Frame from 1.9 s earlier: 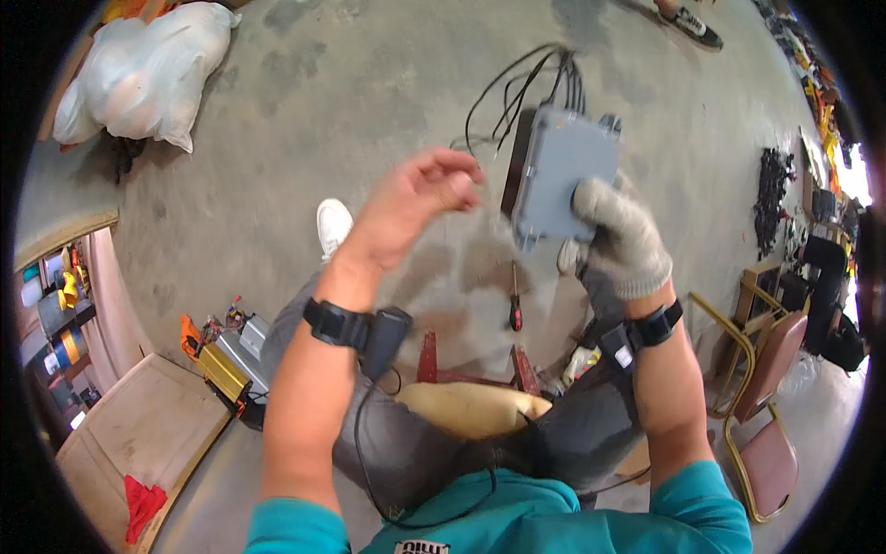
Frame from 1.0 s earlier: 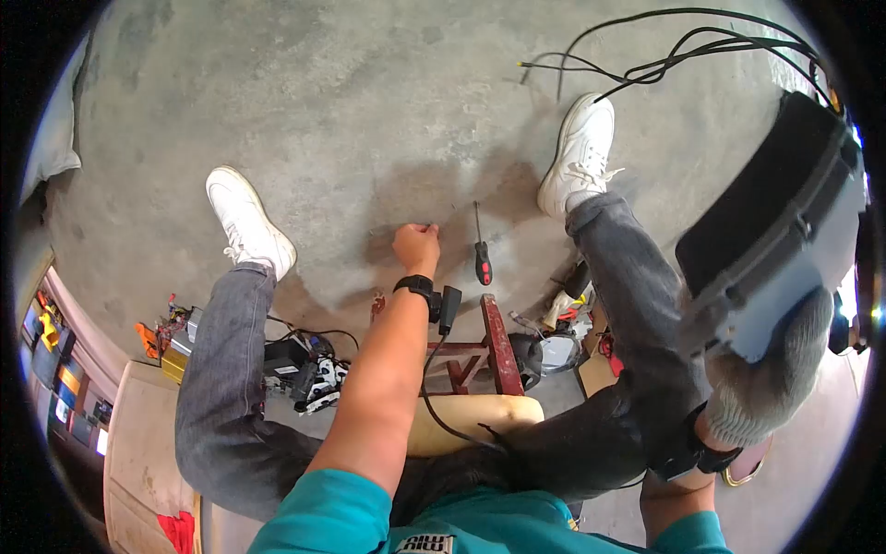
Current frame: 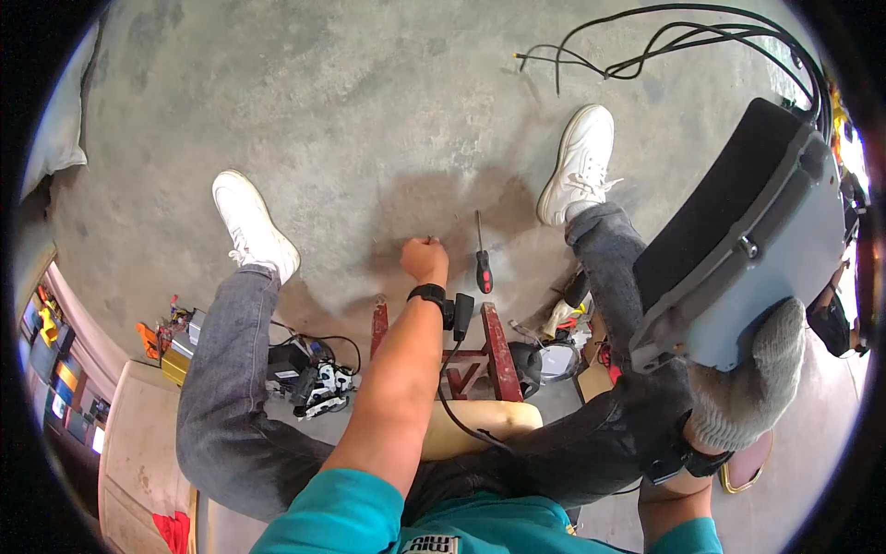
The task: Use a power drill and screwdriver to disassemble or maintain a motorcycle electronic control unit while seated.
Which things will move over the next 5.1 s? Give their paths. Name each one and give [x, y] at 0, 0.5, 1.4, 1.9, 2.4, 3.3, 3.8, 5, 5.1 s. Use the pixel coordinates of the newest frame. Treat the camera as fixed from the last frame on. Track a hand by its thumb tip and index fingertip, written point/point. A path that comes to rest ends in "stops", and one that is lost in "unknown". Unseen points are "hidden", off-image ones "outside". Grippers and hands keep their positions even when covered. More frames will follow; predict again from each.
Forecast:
gray electronic control unit with black cables: [748, 242] [754, 285] [677, 349] [671, 331] [683, 318] [430, 336] [530, 374] [731, 234] [727, 232]
small metal screw: [428, 240] [432, 252] [479, 387] [493, 370] [488, 374] hidden hidden hidden hidden
left hand: [432, 237]/[426, 243] [446, 182]/[444, 185] [457, 395]/[436, 383] [470, 377]/[438, 374] [482, 399]/[490, 282] [323, 377]/[353, 210] [400, 407]/[432, 236] [456, 213]/[451, 222] [454, 213]/[452, 224]
right hand: [695, 339]/[730, 299] [732, 351]/[765, 246] [706, 439]/[684, 235] [685, 434]/[669, 220] [706, 423]/[670, 230] [664, 439]/[654, 324] [568, 470]/[575, 288] [699, 306]/[732, 231] [701, 310]/[728, 232]

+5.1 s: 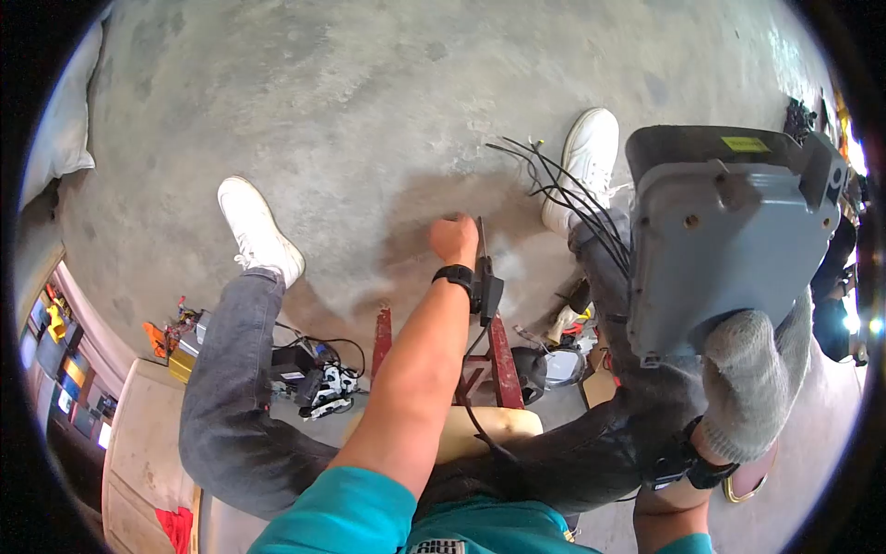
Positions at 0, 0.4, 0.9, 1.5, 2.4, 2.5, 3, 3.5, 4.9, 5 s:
gray electronic control unit with black cables: [728, 245] [692, 239] [557, 372] [472, 343] [460, 338] [460, 340] [460, 341] [434, 404] [676, 215] [672, 223]
small metal screw: hidden hidden [354, 367] [344, 361] [356, 352] [357, 351] [362, 353] [379, 360] [736, 146] [740, 165]
left hand: [457, 218]/[455, 229] [454, 205]/[461, 211] [345, 381]/[346, 375] [325, 388]/[319, 368] [347, 374]/[325, 369] [348, 371]/[324, 367] [350, 365]/[322, 368] [358, 401]/[361, 303] [420, 262]/[412, 265] [421, 256]/[414, 259]
right hand: [696, 329]/[729, 244] [703, 303]/[726, 206] [596, 465]/[604, 305] [485, 426]/[523, 275] [476, 413]/[508, 269] [475, 413]/[506, 271] [474, 412]/[510, 275] [465, 472]/[495, 298] [688, 287]/[699, 185] [674, 302]/[698, 190]

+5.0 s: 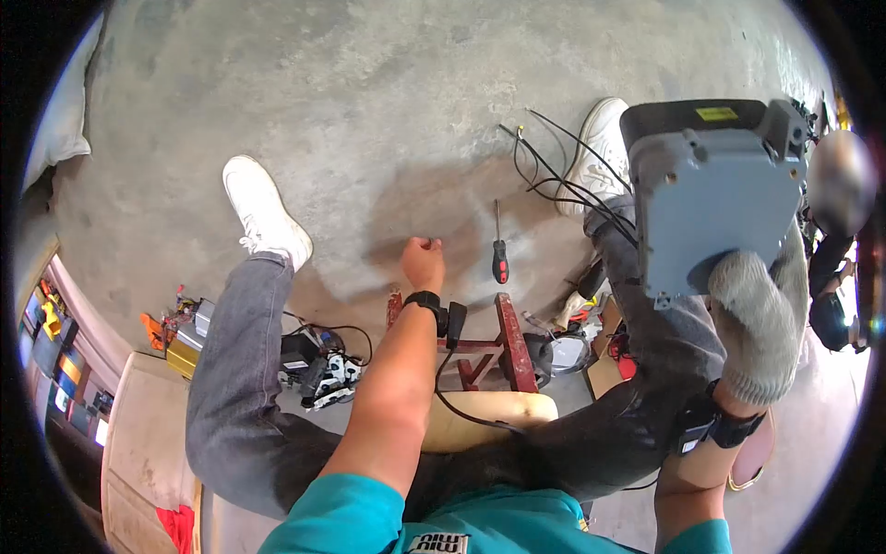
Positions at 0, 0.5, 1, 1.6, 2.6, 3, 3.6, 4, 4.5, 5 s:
gray electronic control unit with black cables: [713, 201] [677, 219] [686, 218] [708, 223] [729, 247] [707, 221] [732, 221] [717, 224] [691, 195] [690, 282]
red and black screwdriver: [498, 249] [498, 249] [498, 249] [533, 237] [560, 221] stops
small metal screw: [768, 155] [737, 179] [754, 182] hidden hidden hidden hidden hidden hidden hidden
left hand: [434, 239]/[426, 243] [429, 239]/[422, 240] [435, 246]/[432, 245] [488, 246]/[483, 243] [487, 241]/[486, 240] [458, 210]/[453, 208] [471, 285]/[472, 287] [494, 276]/[492, 281] [471, 275]/[469, 279] [443, 184]/[444, 152]
right hand: [724, 266]/[729, 175] [684, 286]/[710, 181] [693, 285]/[719, 183] [714, 294]/[725, 211] [713, 306]/[720, 230] [716, 319]/[719, 227] [711, 287]/[753, 227] [700, 239]/[715, 184] [696, 267]/[692, 190] [731, 369]/[717, 211]

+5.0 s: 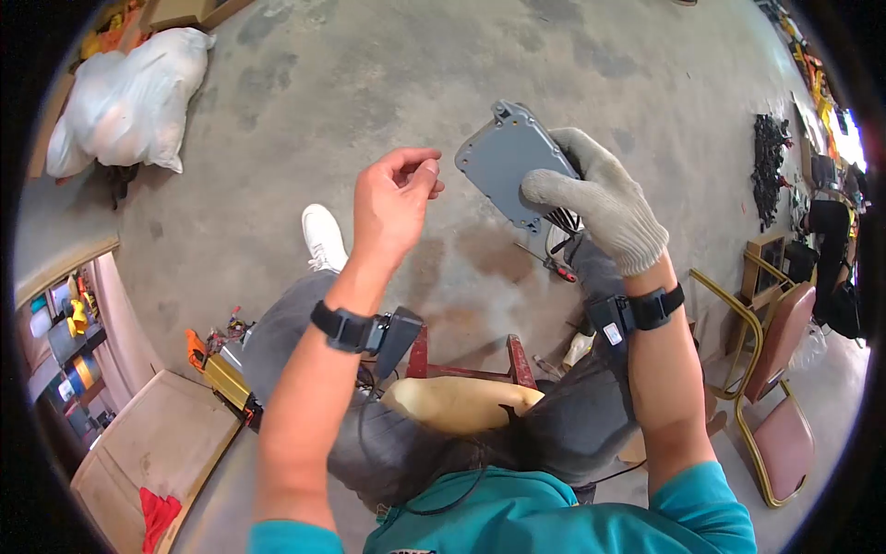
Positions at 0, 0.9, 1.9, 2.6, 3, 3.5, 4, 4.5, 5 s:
gray electronic control unit with black cables: [515, 166] [494, 172] [494, 180] [508, 170] [541, 151] [545, 171] [538, 175] [517, 162] [500, 150]
small metal screw: [438, 163] [435, 170] [447, 170] [466, 154] [499, 126] [519, 166] [514, 176] hidden hidden
small metal screw: hidden hidden hidden hidden hidden [418, 276] [421, 258] [426, 224] [439, 146]
left hand: [432, 169]/[434, 162] [427, 170]/[427, 165] [441, 177]/[437, 168] [438, 162]/[438, 141] [395, 239]/[397, 239] [419, 278]/[413, 280] [418, 272]/[414, 270] [411, 162]/[411, 161] [428, 155]/[431, 148]
right hand: [539, 180]/[542, 150] [508, 185]/[513, 160] [507, 201]/[514, 167] [530, 183]/[522, 152] [561, 167]/[555, 141] [546, 191]/[570, 149] [537, 196]/[563, 154] [533, 174]/[536, 149] [515, 156]/[510, 144]

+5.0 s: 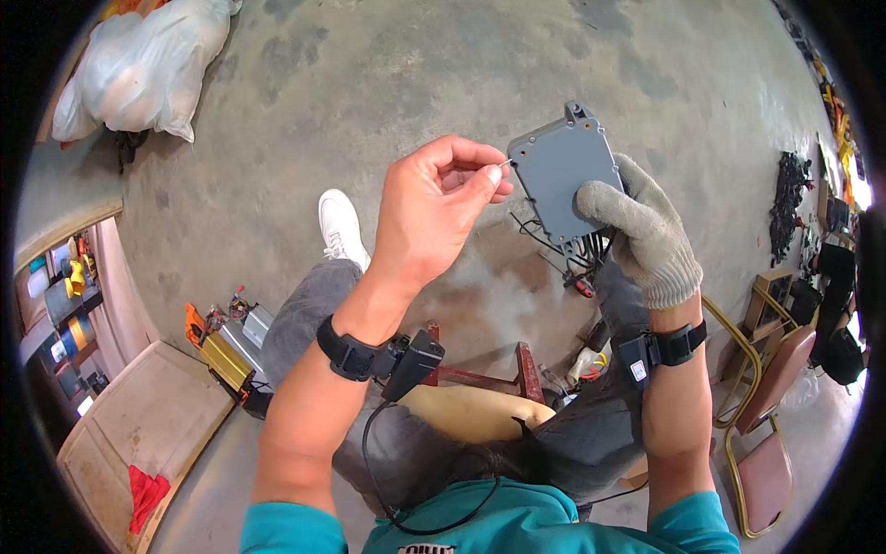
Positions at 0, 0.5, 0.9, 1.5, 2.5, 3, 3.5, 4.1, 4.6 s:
gray electronic control unit with black cables: [566, 176] [558, 178] [559, 182] [572, 186] [689, 181] [654, 173] [612, 163] [571, 161] [570, 163]
small metal screw: [507, 162] [503, 173] [509, 172] [527, 166] [678, 126] [629, 138] [566, 126] [524, 134] [520, 134]
left hand: [495, 170]/[498, 163] [493, 175]/[494, 173] [498, 176]/[492, 171] [518, 170]/[510, 165] [461, 252]/[459, 245] [467, 241]/[467, 235] [496, 190]/[497, 185] [513, 179]/[516, 174] [519, 184]/[517, 181]
right hand: [586, 188]/[572, 168] [579, 189]/[568, 168] [581, 197]/[569, 170] [606, 199]/[573, 161] [738, 223]/[715, 202] [689, 206]/[670, 181] [640, 173]/[615, 153] [595, 167]/[579, 156] [596, 168]/[579, 156]

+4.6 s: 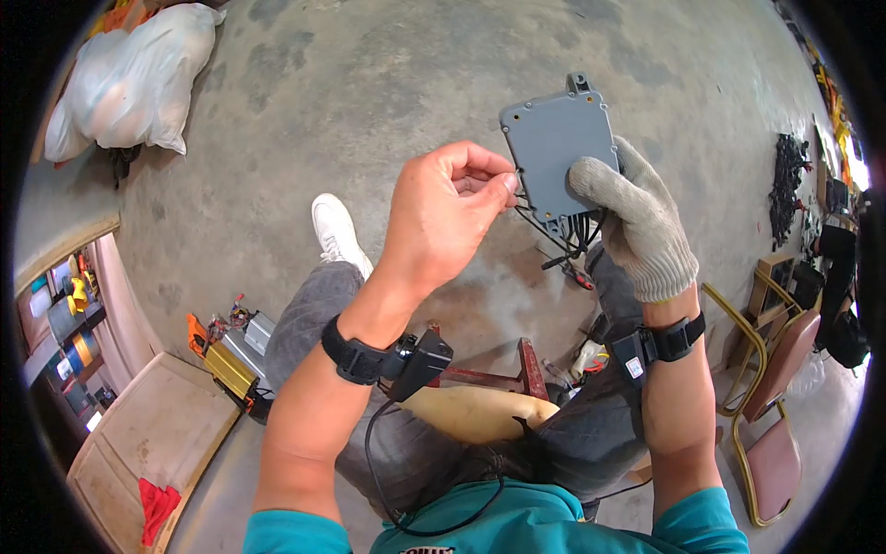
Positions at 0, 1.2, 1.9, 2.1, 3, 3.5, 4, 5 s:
gray electronic control unit with black cables: [559, 154] [567, 153] [648, 149] [670, 163] [632, 149] [572, 142] [556, 145] [560, 151]
small metal screw: [505, 127] [519, 114] [621, 94] [655, 108] [587, 113] [518, 103] [500, 110] [508, 111]
small metal screw: [518, 173] [534, 164] [620, 146] [650, 171] [591, 150] [528, 149] [511, 156] [520, 166]
small metal screw: hidden hidden hidden hidden [502, 183] [527, 197] [521, 201] [532, 216]
left hand: [507, 179]/[506, 176] [527, 170]/[519, 163] [451, 228]/[448, 229] [466, 240]/[459, 240] [494, 182]/[491, 180] [524, 205]/[517, 199] [515, 207]/[507, 204] [529, 222]/[523, 189]
right hand: [586, 158]/[569, 146] [602, 154]/[568, 140] [678, 169]/[656, 148] [693, 199]/[682, 175] [662, 159]/[631, 144] [603, 149]/[578, 142] [580, 150]/[560, 140] [596, 160]/[556, 141]

